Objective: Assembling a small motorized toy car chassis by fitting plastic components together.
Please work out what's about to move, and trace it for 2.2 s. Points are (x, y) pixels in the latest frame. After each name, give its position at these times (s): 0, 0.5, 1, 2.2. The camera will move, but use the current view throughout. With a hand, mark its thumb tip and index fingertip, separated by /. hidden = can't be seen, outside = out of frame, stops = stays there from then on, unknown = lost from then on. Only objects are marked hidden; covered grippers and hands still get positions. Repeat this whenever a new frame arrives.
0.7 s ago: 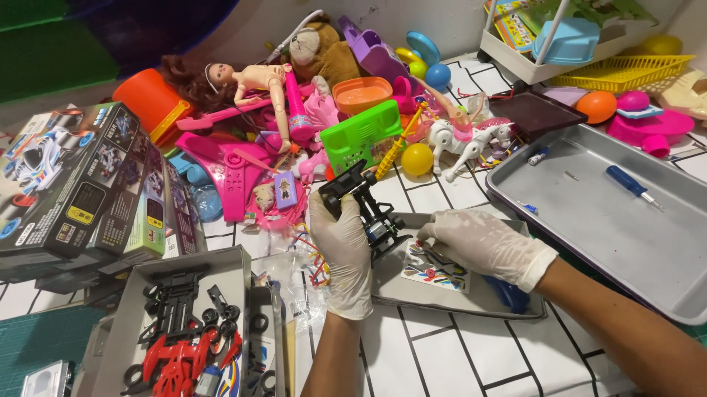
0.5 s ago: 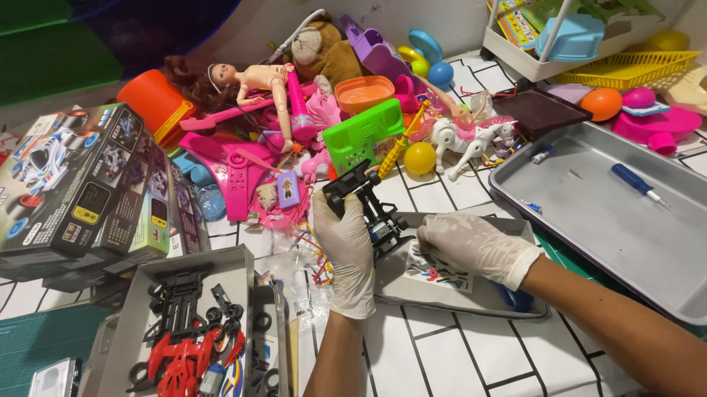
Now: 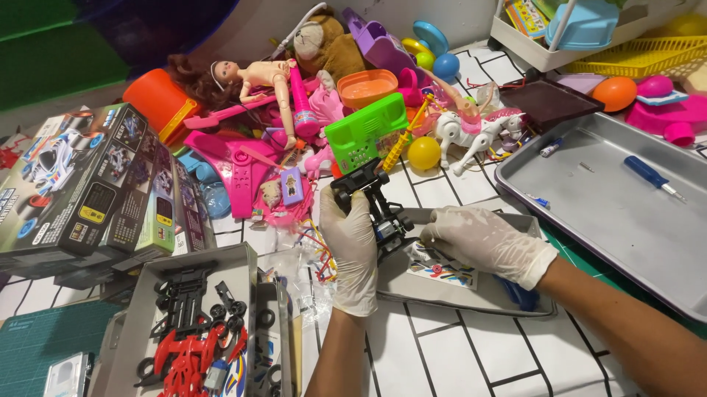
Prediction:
black toy car chassis: (378, 210) (385, 212) (388, 212) (422, 224)
left hand: (361, 191)/(352, 181) (370, 188)/(359, 176) (376, 190)/(364, 175) (414, 198)/(390, 183)
right hand: (433, 243)/(430, 242) (441, 248)/(436, 233) (444, 238)/(441, 234) (437, 211)/(437, 191)

